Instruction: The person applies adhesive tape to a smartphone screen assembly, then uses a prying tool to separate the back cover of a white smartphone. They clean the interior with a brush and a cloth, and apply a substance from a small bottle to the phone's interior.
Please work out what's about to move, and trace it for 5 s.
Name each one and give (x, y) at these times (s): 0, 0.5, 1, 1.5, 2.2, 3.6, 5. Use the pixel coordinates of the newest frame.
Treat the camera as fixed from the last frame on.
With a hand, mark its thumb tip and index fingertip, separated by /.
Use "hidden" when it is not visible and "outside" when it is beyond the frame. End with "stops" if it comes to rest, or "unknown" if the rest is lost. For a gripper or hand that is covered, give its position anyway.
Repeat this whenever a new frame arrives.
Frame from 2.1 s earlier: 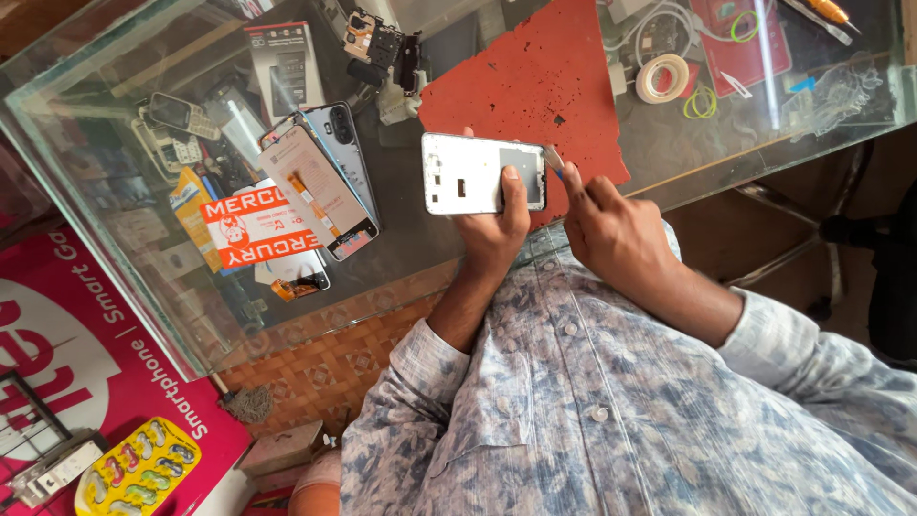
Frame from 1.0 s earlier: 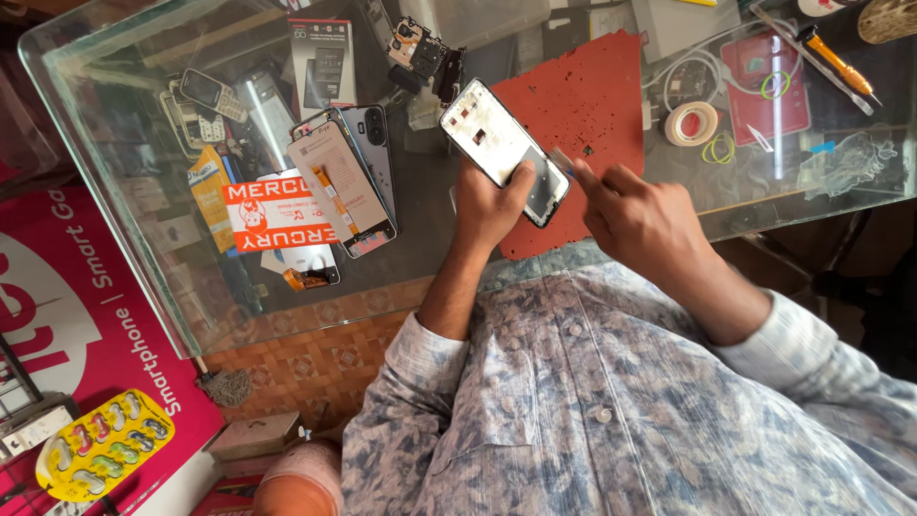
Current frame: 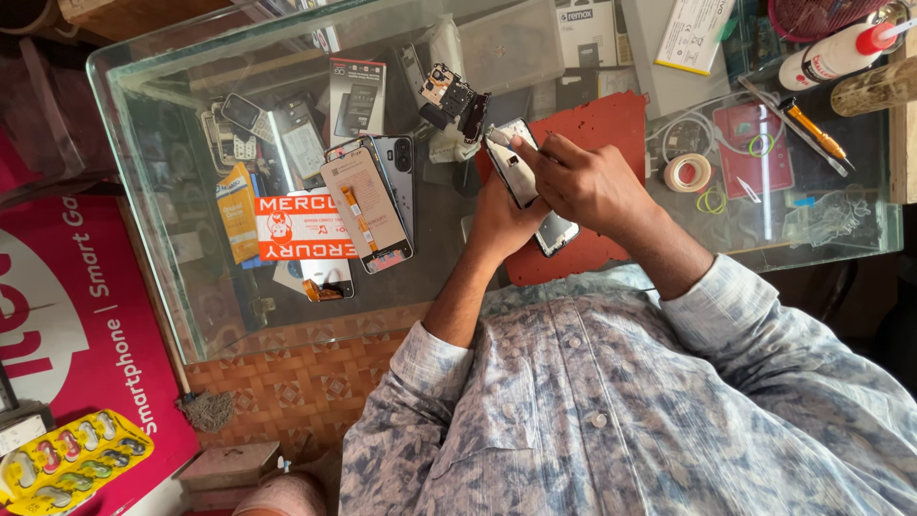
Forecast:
white smartphone frame: (532, 186) (532, 191) (534, 189) (532, 184) (536, 186) (535, 224) (537, 224)
blue-handled scraper tool: (513, 146) (535, 133) (560, 145) (622, 253) (620, 249) (598, 190) (603, 296)
left hand: (550, 200)/(536, 170) (550, 200)/(538, 169) (550, 199)/(537, 167) (549, 195)/(545, 185) (554, 206)/(527, 157) (532, 180)/(528, 175) (531, 180)/(528, 173)
right hand: (543, 178)/(519, 142) (552, 165)/(539, 124) (571, 169)/(554, 130) (634, 274)/(609, 237) (636, 270)/(618, 236) (597, 201)/(585, 166) (618, 317)/(595, 292)

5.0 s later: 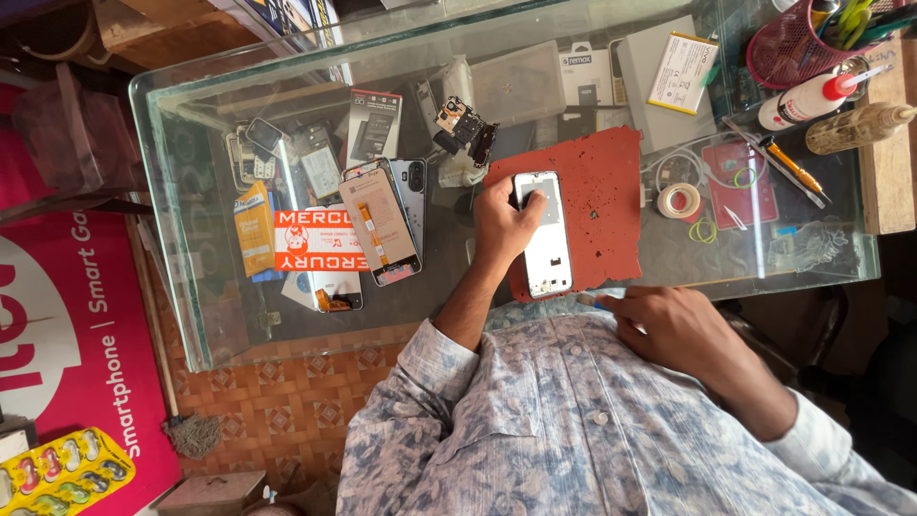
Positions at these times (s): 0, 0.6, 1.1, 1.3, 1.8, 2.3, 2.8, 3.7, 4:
blue-handled scraper tool: (605, 304) (642, 184) (618, 175) stops
white-backed display panel: (335, 287) (335, 287) (335, 287) (335, 287) (335, 287) (339, 278) (308, 278) (484, 270) (512, 265)
left hand: (539, 193)/(536, 187) (554, 215)/(553, 195) (553, 208)/(521, 176) (514, 200)/(481, 182) (347, 252)/(302, 257) (367, 276)/(309, 275) (331, 281)/(281, 277) (430, 299)/(539, 276) (451, 292)/(567, 279)
right hand: (620, 322)/(597, 299) (649, 210)/(642, 166) (598, 212)/(594, 197) (580, 227)/(576, 218) (574, 225)/(575, 220) (566, 224)/(563, 218) (568, 224)/(565, 218) (577, 223)/(570, 218) (590, 220)/(584, 215)

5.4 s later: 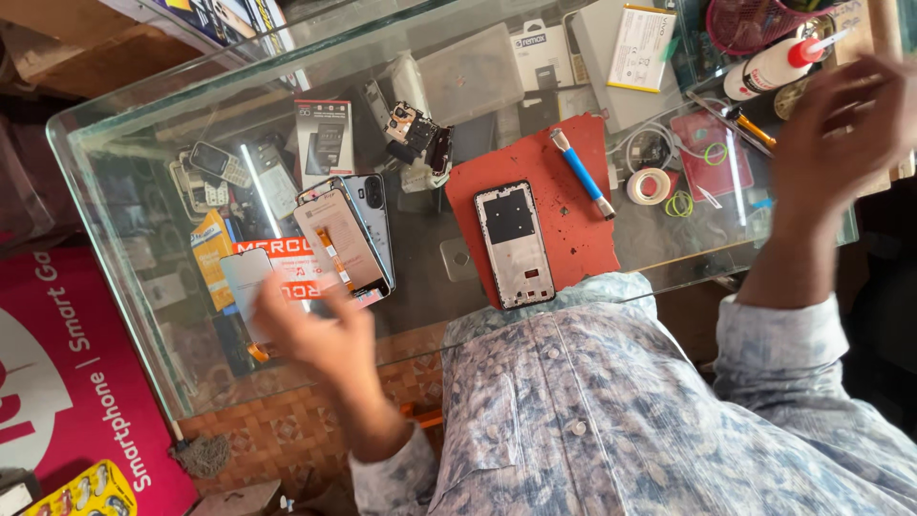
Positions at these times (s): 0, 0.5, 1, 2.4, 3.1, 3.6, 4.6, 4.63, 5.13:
white smartphone frame: (514, 245) (523, 239) (520, 244) (530, 244) (530, 244) (534, 245) (531, 251) (532, 250) (545, 303)
green toothbrush: hidden hidden hidden (633, 198) (630, 202) (638, 197) (634, 203) (627, 203) (726, 163)
left hand: (334, 278)/(287, 273) (541, 212)/(482, 177) (512, 206)/(501, 190) (527, 233)/(529, 212) (532, 235)/(538, 212) (535, 233)/(538, 215) (533, 236)/(538, 214) (534, 237)/(540, 214) (536, 255)/(537, 236)

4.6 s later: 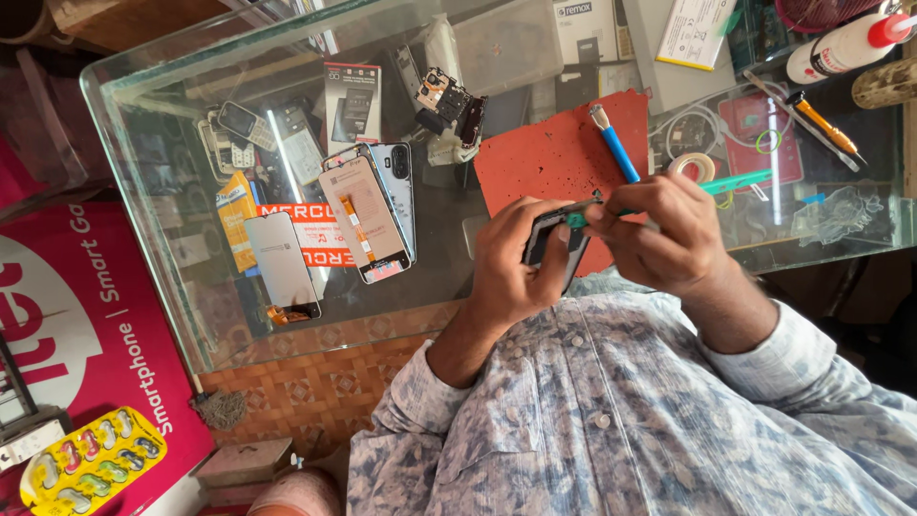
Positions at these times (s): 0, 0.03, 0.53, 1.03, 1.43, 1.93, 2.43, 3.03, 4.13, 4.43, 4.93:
white smartphone frame: (557, 241) (558, 240) (568, 299) (562, 262) (558, 237) (554, 221) stops
green toothbrush: (673, 195) (665, 195) (783, 156) (784, 146) (737, 125) (720, 120) stops
light green cloth: hidden hidden hidden hidden hidden outside outside (547, 153) (569, 158) (569, 160) (559, 156)
left hand: (561, 226)/(568, 203) (562, 227)/(571, 203) (563, 249)/(566, 228) (633, 412)/(647, 365) (561, 175)/(557, 164) (554, 170)/(550, 161) (547, 172)/(541, 158) stops
right hand: (584, 215)/(594, 220) (582, 215)/(592, 220) (720, 140)/(728, 135) (752, 123)/(749, 104) (690, 121)/(676, 83) outside outside (555, 180)/(544, 156) (575, 185)/(568, 158) (575, 186)/(567, 161) (557, 189)/(553, 161)

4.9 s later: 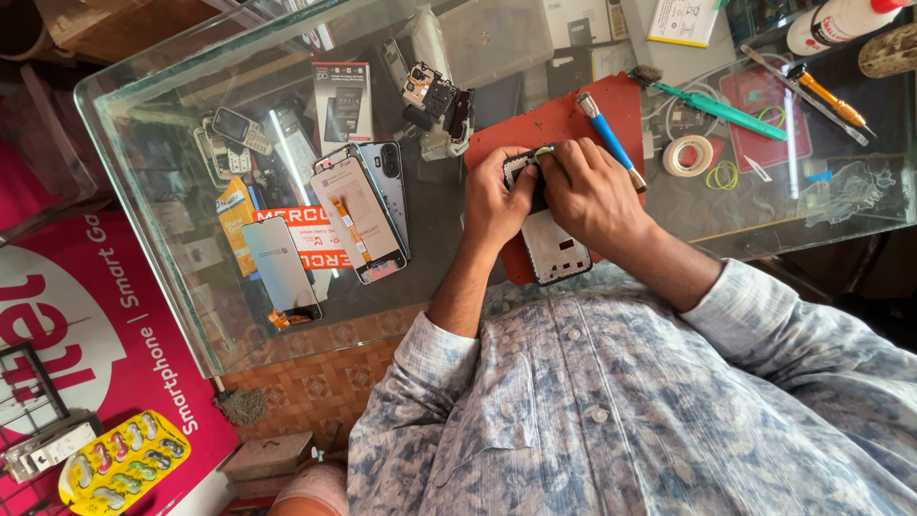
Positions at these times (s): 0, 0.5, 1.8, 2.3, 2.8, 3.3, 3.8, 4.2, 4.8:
white smartphone frame: (547, 216) (546, 213) (547, 221) (534, 191) (543, 197) (522, 219) (532, 234) (509, 275) (520, 278)
blue-handled scraper tool: (610, 140) (610, 140) (610, 140) (610, 140) (610, 140) (577, 139) (632, 108) (657, 106) (663, 124)
light green cloth: (546, 152) (532, 153) (550, 148) (598, 231) (830, 131) (754, 92) stops
left hand: (532, 167)/(531, 154) (532, 168)/(532, 154) (535, 165)/(536, 153) (506, 153)/(500, 139) (510, 151)/(484, 126) (488, 162)/(461, 128) (518, 170)/(487, 130) (527, 192)/(481, 152) (406, 209)/(327, 210)
right hand: (548, 185)/(541, 157) (547, 184)/(533, 154) (560, 177)/(555, 147) (602, 267)/(593, 252) (768, 137)/(794, 116) (581, 165)/(587, 139) (629, 129)/(637, 101) (657, 120)/(664, 109) (658, 127)/(661, 104)

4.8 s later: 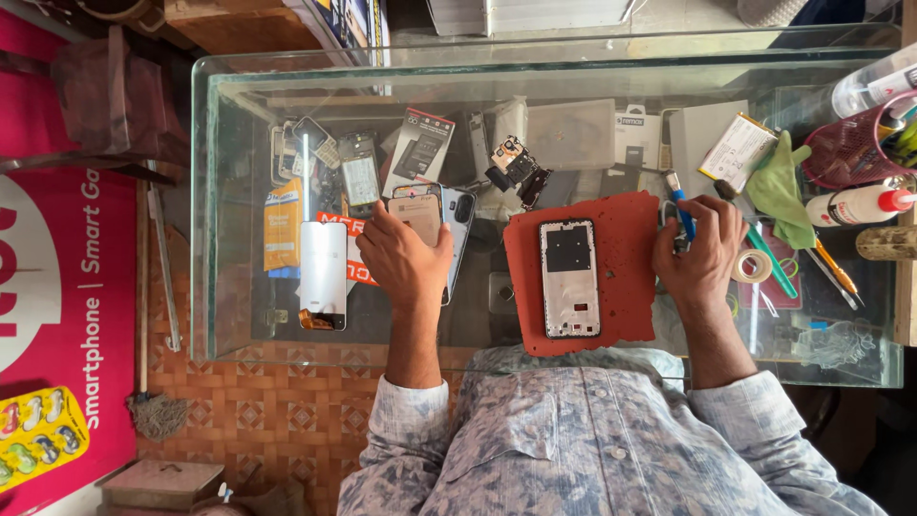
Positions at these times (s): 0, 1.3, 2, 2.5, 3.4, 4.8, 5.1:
blue-handled scraper tool: (685, 218) (697, 199) stops
beige-backed screen assembly with orange flex cable: (417, 229) (508, 295) (610, 309) (603, 317) (586, 228) (374, 251) (386, 250)
left hand: (446, 225)/(380, 202) (493, 260)/(488, 244) (601, 293)/(590, 275) (593, 280)/(593, 259) (529, 215)/(514, 199) (354, 219)/(336, 206) (360, 216)/(350, 214)
right hand: (677, 222)/(685, 203) (687, 239)/(701, 236) (639, 274)/(642, 256) (654, 263)/(664, 253) (697, 229)/(715, 223) (815, 239)/(819, 235) outside

